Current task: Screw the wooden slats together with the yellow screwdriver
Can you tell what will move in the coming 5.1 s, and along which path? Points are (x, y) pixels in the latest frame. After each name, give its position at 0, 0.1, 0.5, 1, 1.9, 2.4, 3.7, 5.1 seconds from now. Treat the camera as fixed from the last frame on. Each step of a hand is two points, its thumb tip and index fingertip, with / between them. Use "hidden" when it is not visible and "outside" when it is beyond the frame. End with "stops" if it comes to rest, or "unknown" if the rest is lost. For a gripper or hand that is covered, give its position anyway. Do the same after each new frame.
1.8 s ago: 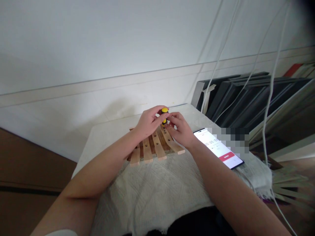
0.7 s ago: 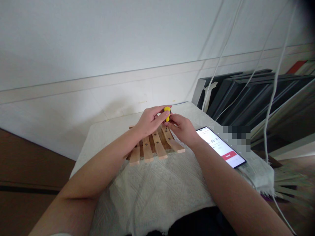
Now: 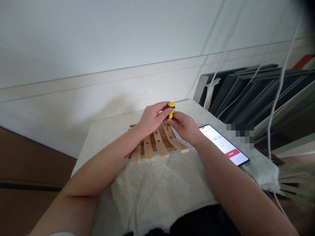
left hand: (173, 109)/(173, 112) (174, 109)/(173, 112) (173, 110)/(173, 112) (174, 110)/(174, 112) (175, 112)/(172, 108) (171, 111)/(176, 103) (174, 113)/(168, 107) (174, 115)/(170, 109)

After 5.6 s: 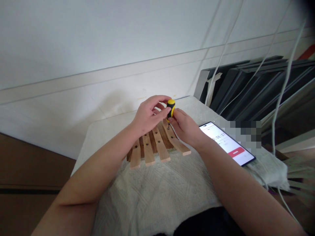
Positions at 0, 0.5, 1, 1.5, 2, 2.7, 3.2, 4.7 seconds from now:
left hand: (170, 110)/(172, 101) (173, 112)/(174, 101) (173, 111)/(171, 104) (171, 111)/(172, 103) (172, 112)/(176, 106) (173, 113)/(172, 105) (172, 112)/(171, 105) (174, 110)/(178, 102)
right hand: (170, 119)/(168, 121) (170, 120)/(168, 122) (167, 119)/(166, 114) (168, 119)/(167, 121) (167, 120)/(163, 120) (165, 122)/(167, 122) stops

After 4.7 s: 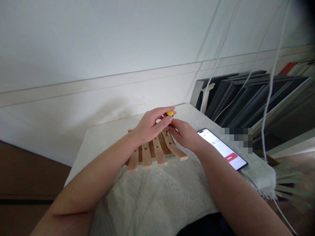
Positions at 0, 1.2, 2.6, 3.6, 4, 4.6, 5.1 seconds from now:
left hand: (172, 118)/(176, 111) (176, 122)/(174, 115) (170, 117)/(170, 108) (161, 123)/(166, 120) (164, 126)/(163, 126) stops
right hand: (168, 127)/(166, 131) (165, 129)/(167, 129) (168, 128)/(165, 124) (170, 124)/(167, 125) (164, 124)/(168, 128) (162, 119)/(166, 122) (170, 111)/(162, 101)

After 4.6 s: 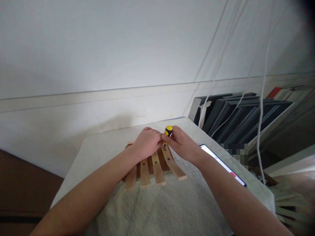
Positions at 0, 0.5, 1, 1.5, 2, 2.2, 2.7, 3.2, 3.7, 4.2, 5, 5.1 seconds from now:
left hand: (162, 140)/(161, 142) (164, 140)/(164, 142) (163, 140)/(162, 143) (158, 126)/(165, 115) (167, 131)/(174, 127) (171, 132)/(170, 127) (170, 132)/(171, 125) (171, 132)/(175, 124) (170, 132)/(172, 125) (170, 134)/(172, 127) (172, 135)/(174, 129) (172, 136)/(174, 129)
right hand: (164, 135)/(167, 139) (171, 128)/(164, 118) (167, 128)/(167, 117) (169, 130)/(163, 120) (164, 138)/(165, 143) (163, 140)/(165, 140) (169, 137)/(165, 141) (166, 140)/(167, 139) (167, 140)/(167, 142) (166, 140)/(169, 142) stops

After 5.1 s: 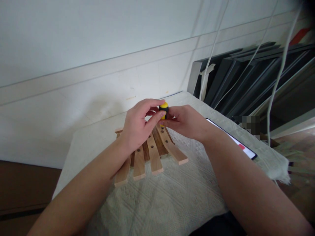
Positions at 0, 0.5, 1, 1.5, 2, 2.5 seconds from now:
yellow and black stubby screwdriver: (164, 113) (163, 113) (160, 113) (157, 115) (158, 115) (160, 114)
right hand: (160, 121)/(163, 125) (160, 122)/(160, 117) (158, 123)/(161, 123) (158, 124)/(158, 125) (157, 127)/(157, 122) (164, 120)/(159, 119)

